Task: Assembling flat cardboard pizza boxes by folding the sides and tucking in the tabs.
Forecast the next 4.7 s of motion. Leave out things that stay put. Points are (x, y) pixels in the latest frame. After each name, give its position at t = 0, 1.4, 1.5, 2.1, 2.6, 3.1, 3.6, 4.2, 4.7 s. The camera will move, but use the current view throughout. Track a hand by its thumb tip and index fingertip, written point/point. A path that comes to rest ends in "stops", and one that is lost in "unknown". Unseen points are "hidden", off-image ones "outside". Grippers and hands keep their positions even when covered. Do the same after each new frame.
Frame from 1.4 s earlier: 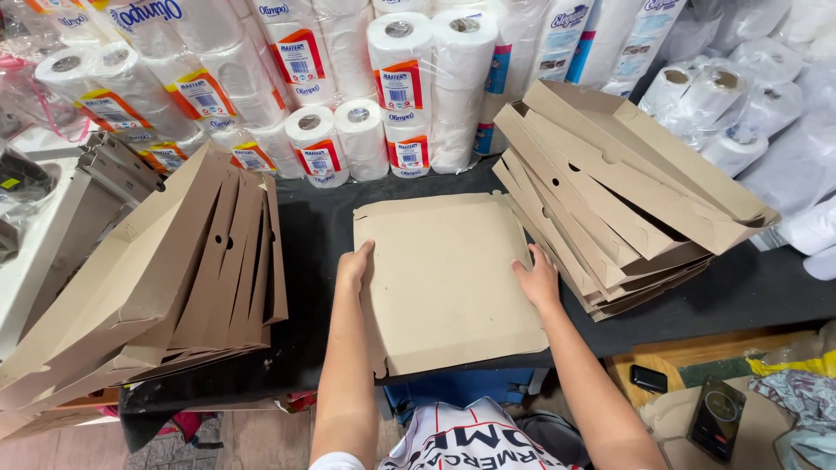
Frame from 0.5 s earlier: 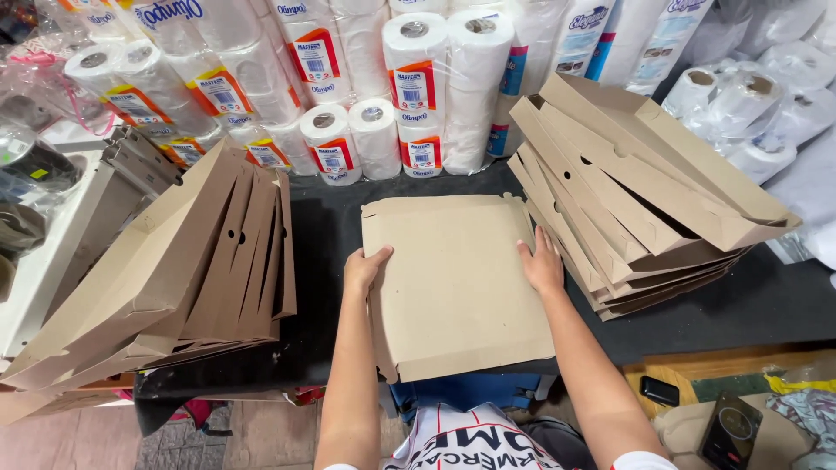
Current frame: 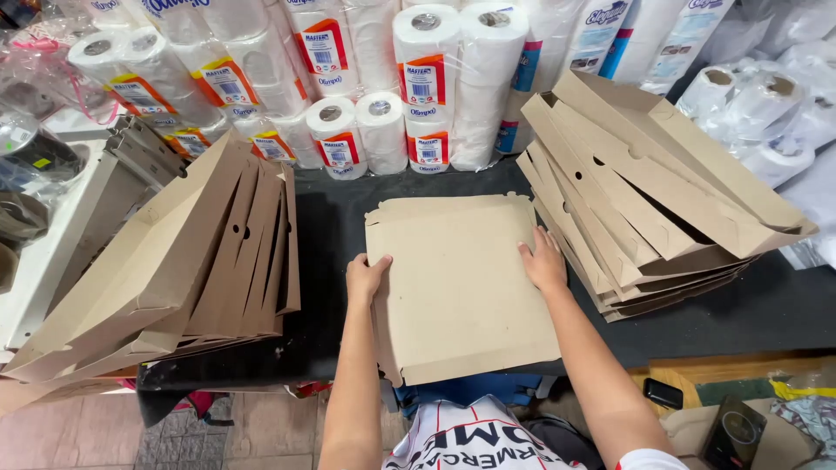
brown cardboard pizza box tray: (460, 289) (439, 240) (438, 224) (454, 273) (445, 280) (449, 276) (454, 274) (450, 272) (448, 272)
left hand: (391, 259)/(374, 258) (349, 233)/(334, 214) (341, 236)/(320, 208) (351, 303)/(355, 281) (385, 307)/(380, 298) (492, 369)/(498, 339) (497, 339)/(498, 340) stops
right hand: (519, 241)/(534, 228) (528, 223)/(545, 193) (529, 218)/(556, 184) (533, 285)/(540, 266) (540, 303)/(525, 296) (542, 355)/(534, 336) (546, 349)/(543, 339) (538, 343)/(540, 340) (522, 335)/(525, 329)

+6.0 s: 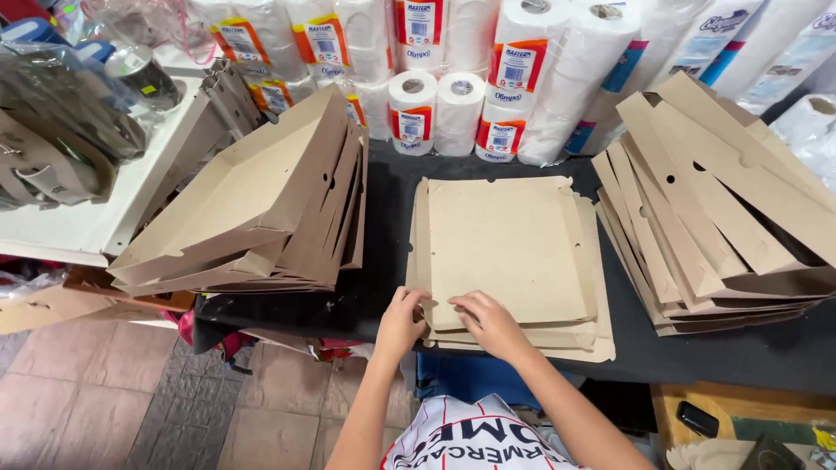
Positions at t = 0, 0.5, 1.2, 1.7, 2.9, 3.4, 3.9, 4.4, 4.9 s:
brown cardboard pizza box tray: (503, 252) (503, 253) (506, 251) (507, 251) (510, 252) (503, 274) (501, 250) (522, 257) (528, 254)
left hand: (422, 324)/(431, 302) (439, 324)/(431, 312) (449, 320)/(439, 309) (442, 311)/(436, 309) (418, 306)/(433, 294) (429, 307)/(431, 298) (473, 314)/(467, 310) (509, 348)/(511, 332) (479, 346)/(493, 338)
right hand: (462, 313)/(451, 303) (436, 307)/(420, 298) (444, 307)/(432, 302) (448, 311)/(437, 289) (453, 334)/(444, 316) (506, 366)/(480, 366) (540, 309)/(524, 301) (545, 332)/(536, 331) (573, 323)/(565, 314)

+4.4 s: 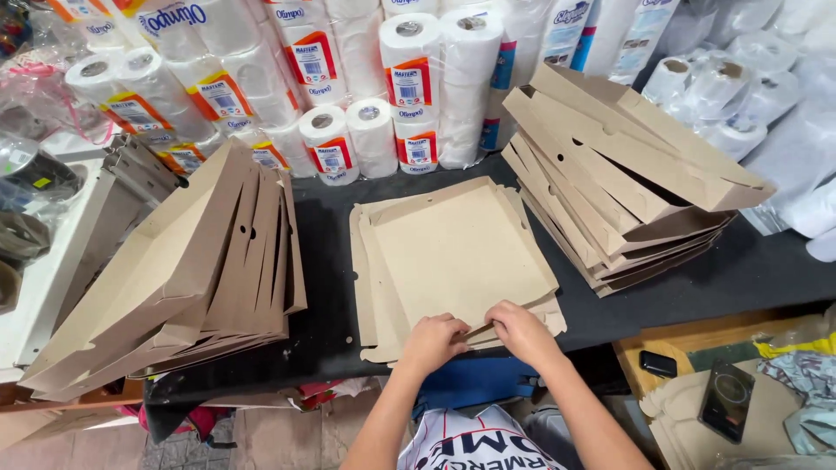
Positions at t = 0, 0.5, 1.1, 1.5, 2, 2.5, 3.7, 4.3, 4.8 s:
brown cardboard pizza box tray: (457, 258) (464, 254) (456, 250) (451, 250) (450, 253) (436, 253) (443, 252) (439, 253) (448, 258)
left hand: (466, 348)/(465, 332) (439, 353)/(451, 342) (449, 339)/(450, 338) (447, 336)/(448, 336) (440, 331)/(443, 328) (465, 332)/(469, 332) (449, 324)/(452, 319) (421, 321)/(415, 323) (479, 344)/(475, 334)
right hand: (495, 323)/(487, 325) (519, 307)/(510, 302) (456, 348)/(459, 350) (455, 346)/(458, 354) (455, 341)/(465, 349) (481, 332)/(483, 323) (502, 320)/(499, 316) (501, 315)/(494, 305) (484, 332)/(473, 326)

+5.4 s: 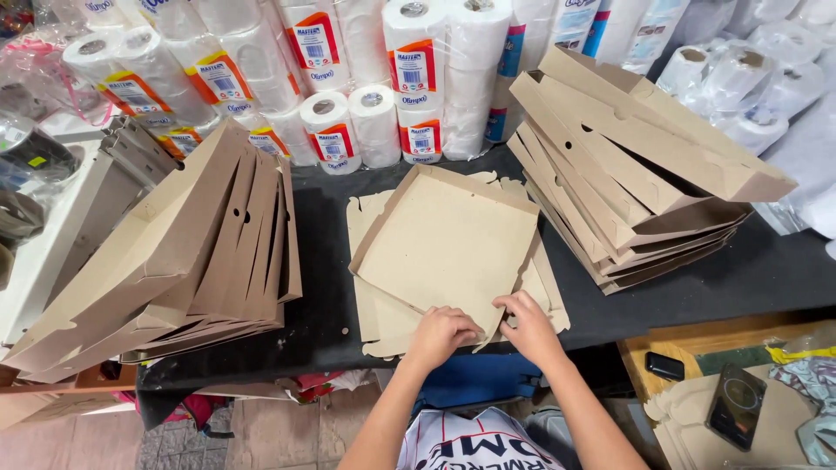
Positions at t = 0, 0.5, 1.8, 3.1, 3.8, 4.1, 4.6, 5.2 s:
brown cardboard pizza box tray: (447, 251) (445, 245) (441, 240) (440, 240) (439, 240) (435, 240) (424, 256) (429, 232)
left hand: (476, 335)/(478, 334) (473, 331)/(476, 328) (466, 328)/(469, 324) (465, 324)/(467, 324) (465, 323)/(464, 323) (451, 318)/(451, 318) (423, 336)/(422, 335) (434, 355)/(409, 344)
right hand: (505, 324)/(495, 307) (488, 334)/(494, 336) (475, 327)/(472, 316) (475, 325)/(471, 317) (486, 324)/(480, 314) (480, 324)/(487, 294) (489, 302)/(489, 287) (489, 290)/(492, 279)

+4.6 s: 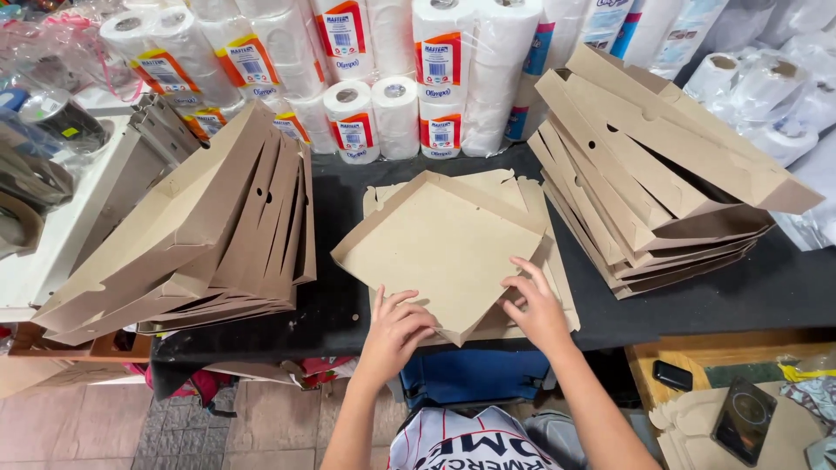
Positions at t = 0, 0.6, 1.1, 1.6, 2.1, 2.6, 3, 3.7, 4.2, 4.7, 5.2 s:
brown cardboard pizza box tray: (440, 252) (449, 227) (548, 156) (712, 132) (707, 120) (723, 126) stops
brown cardboard pizza box tray: (499, 196) (499, 196) (499, 196) (499, 196) (499, 196) (499, 196) (499, 196) (462, 260) (455, 257) (451, 256) (447, 254)
left hand: (436, 330)/(435, 329) (448, 349)/(424, 336) (494, 317)/(481, 303) (627, 275)/(637, 215) (664, 255)/(678, 185) (566, 265)/(569, 227) (484, 297)/(483, 270) (524, 328)/(526, 316) (521, 310)/(523, 310) stops
right hand: (502, 301)/(503, 286) (505, 289)/(509, 278) (597, 267)/(639, 260) (764, 224)/(827, 227) (809, 192)/outside (820, 207)/outside (631, 269)/(636, 259) (579, 316)/(556, 312) (546, 309)/(546, 303) (542, 300)/(543, 296) (532, 303)/(533, 299)

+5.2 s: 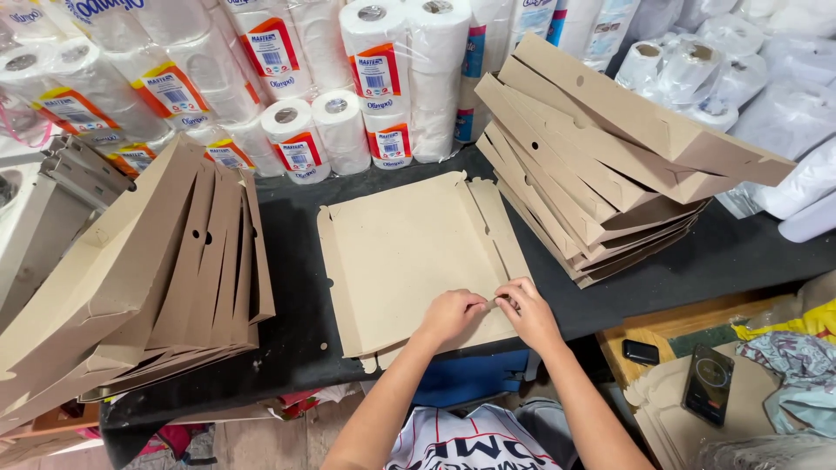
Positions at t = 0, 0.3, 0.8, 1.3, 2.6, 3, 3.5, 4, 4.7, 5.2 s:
left hand: (484, 305)/(488, 304) (485, 306)/(490, 306) (478, 319)/(481, 308) (397, 347)/(407, 332) (457, 339)/(462, 340) (458, 334)/(463, 334) (460, 336)/(463, 335) (454, 336)/(454, 336) (453, 336)/(454, 334) (409, 320)/(406, 316)
right hand: (497, 300)/(497, 296) (497, 299)/(494, 295) (508, 295)/(506, 289) (500, 290)/(499, 276) (465, 351)/(468, 347) (474, 341)/(477, 345) (463, 338)/(472, 343) (459, 335)/(457, 337) (459, 334)/(459, 334) (491, 318)/(489, 319)

